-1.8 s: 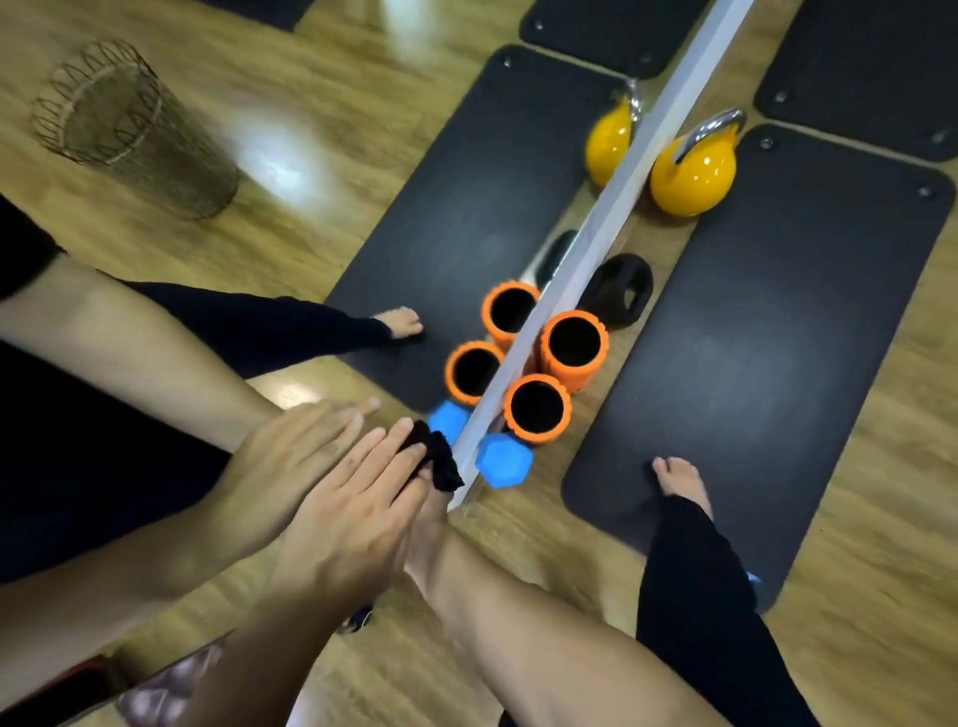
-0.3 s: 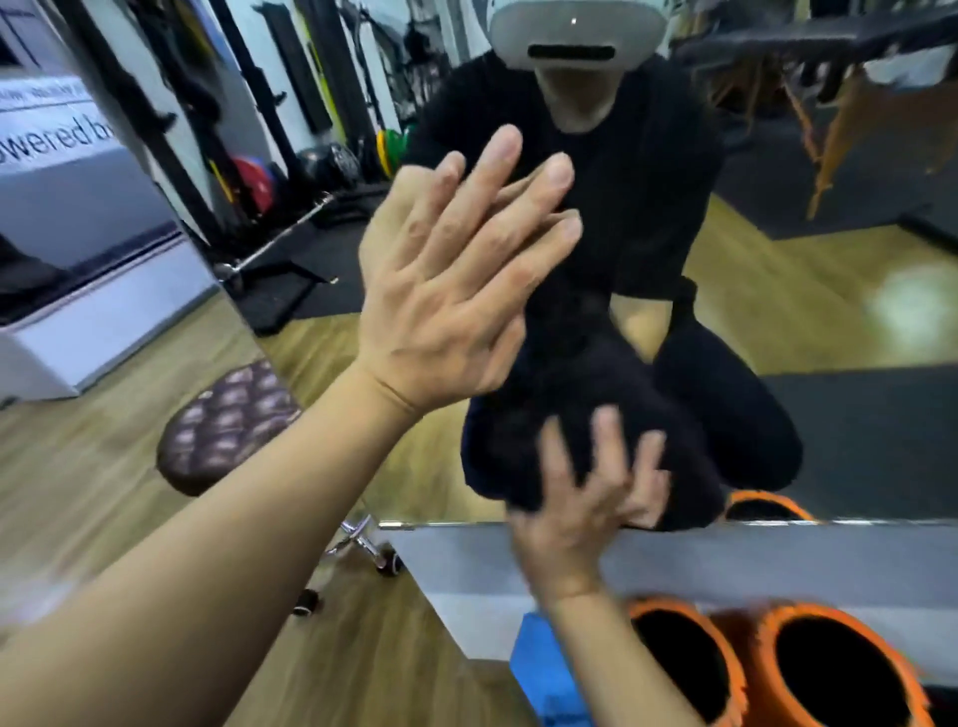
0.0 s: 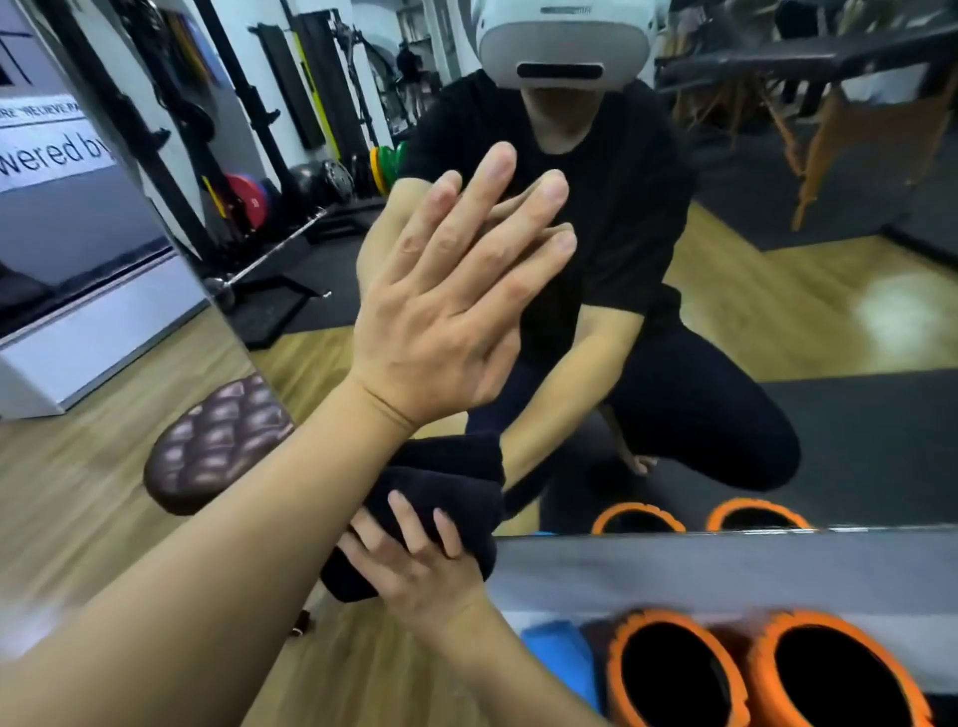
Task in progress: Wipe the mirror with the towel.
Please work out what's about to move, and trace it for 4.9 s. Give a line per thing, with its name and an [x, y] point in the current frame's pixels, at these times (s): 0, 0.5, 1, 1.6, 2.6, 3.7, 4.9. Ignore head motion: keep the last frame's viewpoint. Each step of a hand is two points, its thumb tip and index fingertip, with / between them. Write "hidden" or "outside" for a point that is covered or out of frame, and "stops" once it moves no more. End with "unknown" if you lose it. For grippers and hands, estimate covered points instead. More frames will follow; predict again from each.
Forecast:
black towel: [422, 528] [740, 504] [870, 383] outside outside outside outside
left hand: [497, 278]/[547, 211] [495, 284]/[553, 205] [914, 183]/outside [937, 209]/outside outside outside outside
right hand: [368, 544]/[347, 516] [696, 528]/[676, 475] [705, 388]/[791, 289] outside outside [923, 281]/outside outside

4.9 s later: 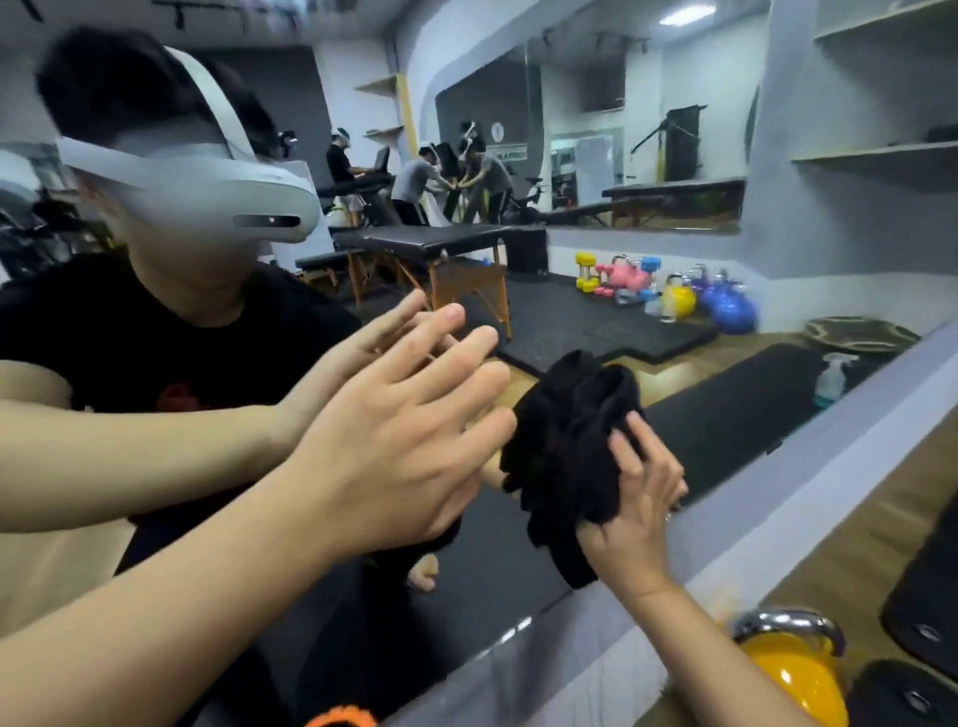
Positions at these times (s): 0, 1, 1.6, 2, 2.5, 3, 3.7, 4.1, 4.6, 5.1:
black towel: [587, 457] [660, 266] [603, 527] [746, 218] [647, 461] [734, 107] [508, 188] outside outside outside
left hand: [471, 440]/[471, 415] [548, 327]/[578, 262] [546, 320]/[556, 266] [542, 324]/[541, 277] [608, 304]/[597, 273] [689, 195]/[680, 145] outside outside outside outside
right hand: [579, 479]/[610, 418] [650, 305]/[683, 202] [578, 539]/[567, 501] [731, 235]/[791, 160] [561, 370]/[602, 322] [708, 122]/[762, 2] [498, 262]/[447, 211] outside outside outside

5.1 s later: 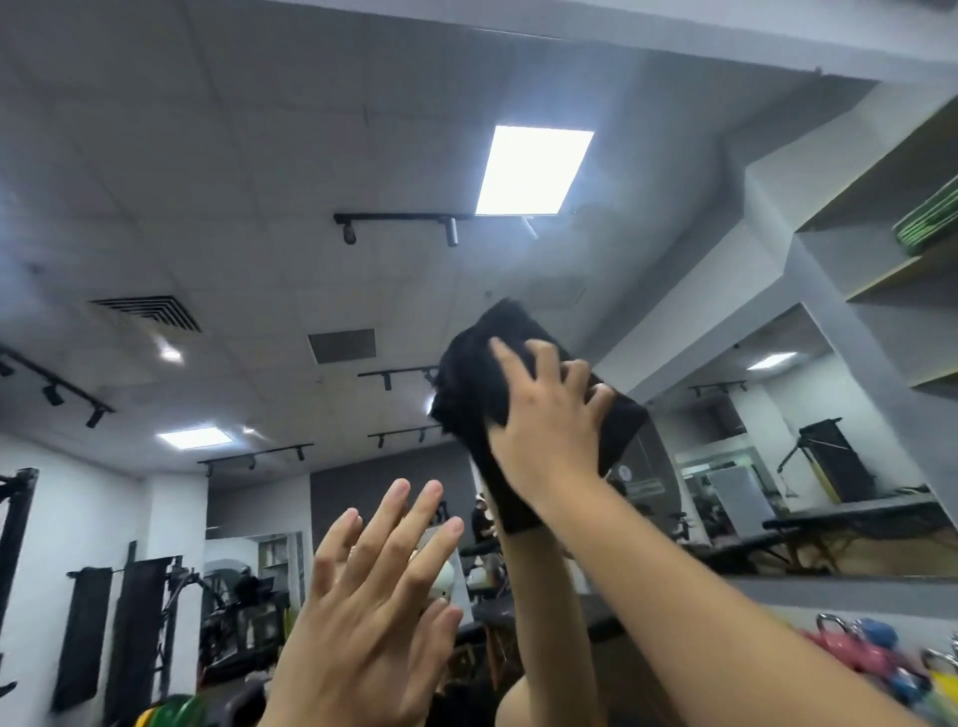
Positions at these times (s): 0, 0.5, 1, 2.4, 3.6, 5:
black towel: [531, 408] [480, 474] [547, 280] [593, 253] [429, 293] [596, 548]
left hand: [448, 605]/[456, 513] [452, 611]/[451, 519] [524, 283]/[520, 269] [547, 173]/[534, 179] [442, 203]/[440, 227] [566, 486]/[576, 496]
right hand: [486, 406]/[497, 328] [443, 508]/[422, 427] [520, 295]/[510, 260] [572, 269]/[547, 237] [406, 294]/[382, 292] [551, 586]/[538, 567]

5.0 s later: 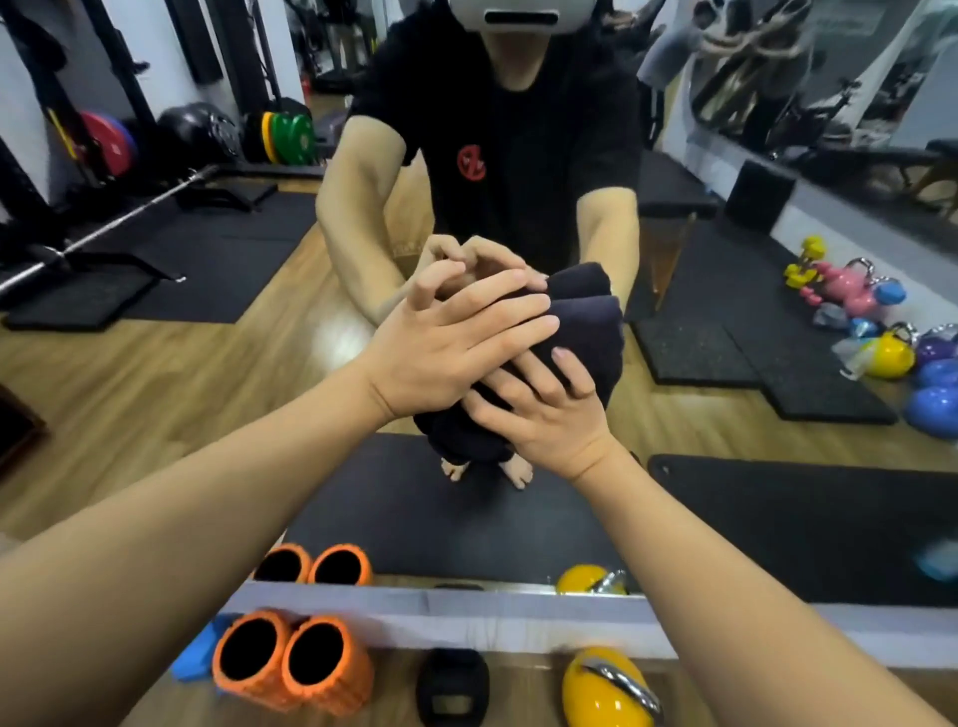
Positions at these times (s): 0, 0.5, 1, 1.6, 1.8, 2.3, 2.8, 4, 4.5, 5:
black towel: [531, 367] [531, 518] [531, 588] [602, 567] [623, 530] [657, 569] [627, 566] [689, 562] [725, 531] [734, 523]
left hand: [518, 332]/[547, 308] [504, 544]/[530, 505] [512, 589]/[530, 572] [536, 598]/[561, 575] [566, 594]/[580, 567] [569, 566]/[605, 541] [642, 488]/[681, 465] [633, 485]/[674, 462] stops
right hand: [476, 380]/[468, 370] [490, 528]/[482, 527] [497, 595]/[492, 593] [587, 560]/[587, 554] [608, 539]/[625, 528] [643, 567]/[647, 551] [594, 572]/[617, 559] [666, 551]/[717, 563] [700, 526]/[765, 524] [728, 507]/[780, 519]

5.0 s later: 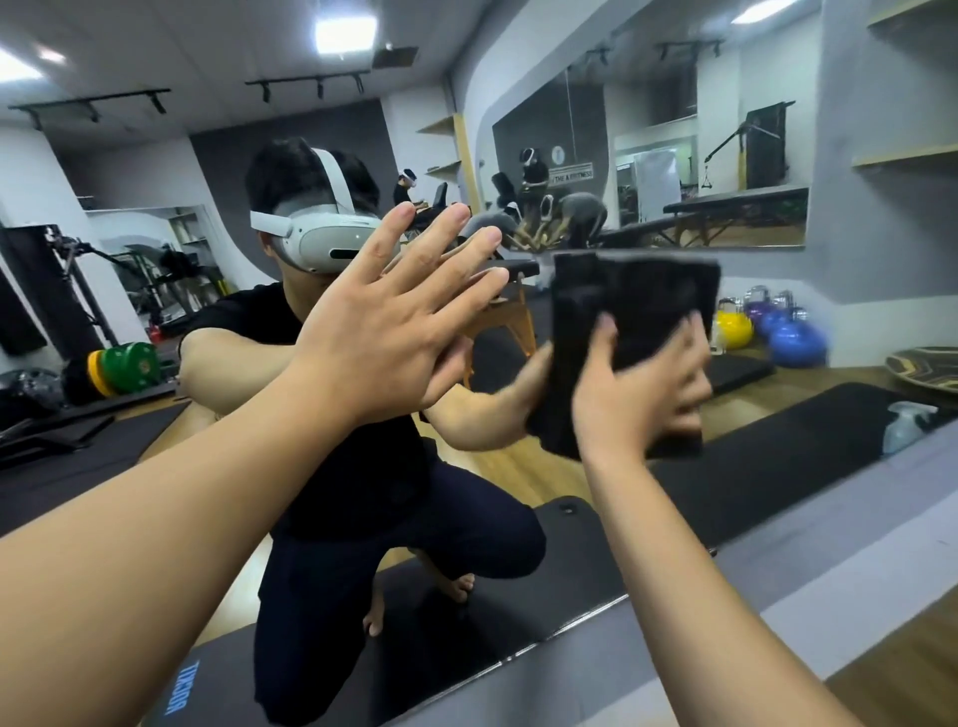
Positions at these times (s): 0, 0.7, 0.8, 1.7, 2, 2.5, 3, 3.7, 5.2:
black towel: [632, 348] [689, 485] [681, 452] [701, 473] [632, 262] [699, 472] [615, 220] [733, 433] [722, 359]
left hand: [462, 323]/[485, 252] [459, 325]/[486, 252] [460, 325]/[488, 252] [462, 327]/[489, 254] [461, 323]/[487, 252] [460, 324]/[486, 253] [463, 326]/[488, 255] [601, 315]/[607, 264] [609, 320]/[604, 263]
right hand: [605, 320]/[675, 311] [686, 467]/[730, 494] [679, 418]/[729, 443] [701, 458]/[750, 484] [591, 248]/[659, 210] [691, 458]/[739, 474] [568, 223]/[630, 156] [740, 413]/[783, 437] [699, 354]/[761, 326]

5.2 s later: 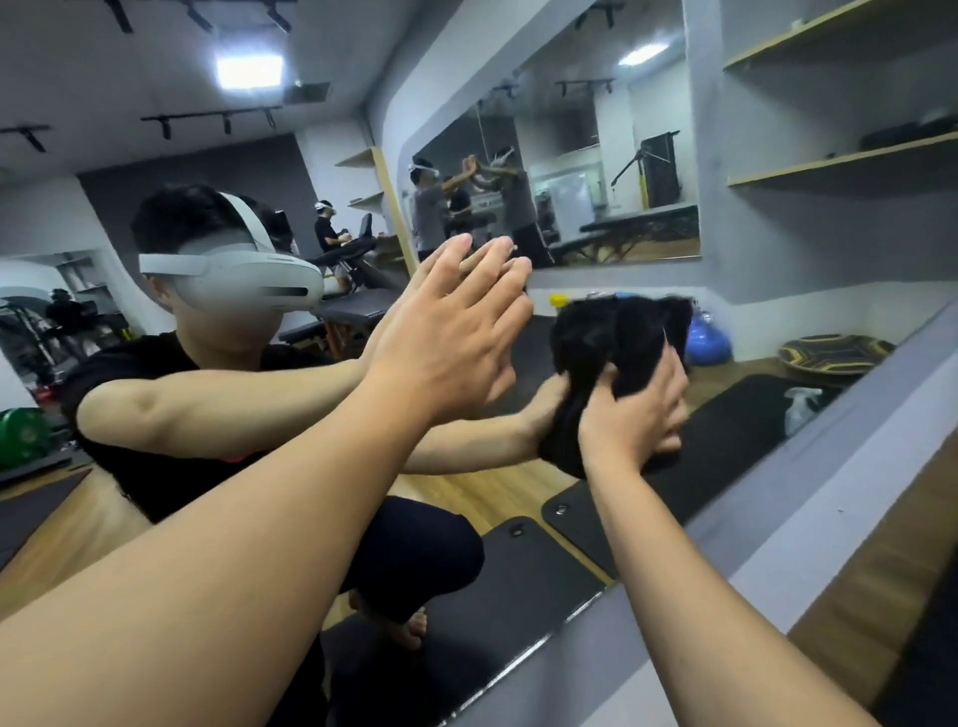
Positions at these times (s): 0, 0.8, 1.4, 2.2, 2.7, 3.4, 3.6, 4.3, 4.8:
black towel: [626, 372] [615, 308] [688, 230] [718, 255] [748, 377] [766, 406] [751, 306] [748, 413] [735, 170]
left hand: [510, 346]/[501, 290] [513, 337]/[496, 294] [651, 260]/[651, 242] [655, 304]/[658, 244] [652, 306]/[661, 245] [647, 303]/[655, 246] [650, 302]/[655, 245] [642, 306]/[653, 247] [637, 307]/[646, 251]
right hand: [604, 369]/[655, 337] [596, 317]/[638, 258] [668, 247]/[700, 195] [687, 258]/[723, 221] [748, 345]/[780, 362] [773, 382]/[800, 416] [740, 276]/[778, 282] [751, 383]/[779, 406] [703, 172]/[744, 124]

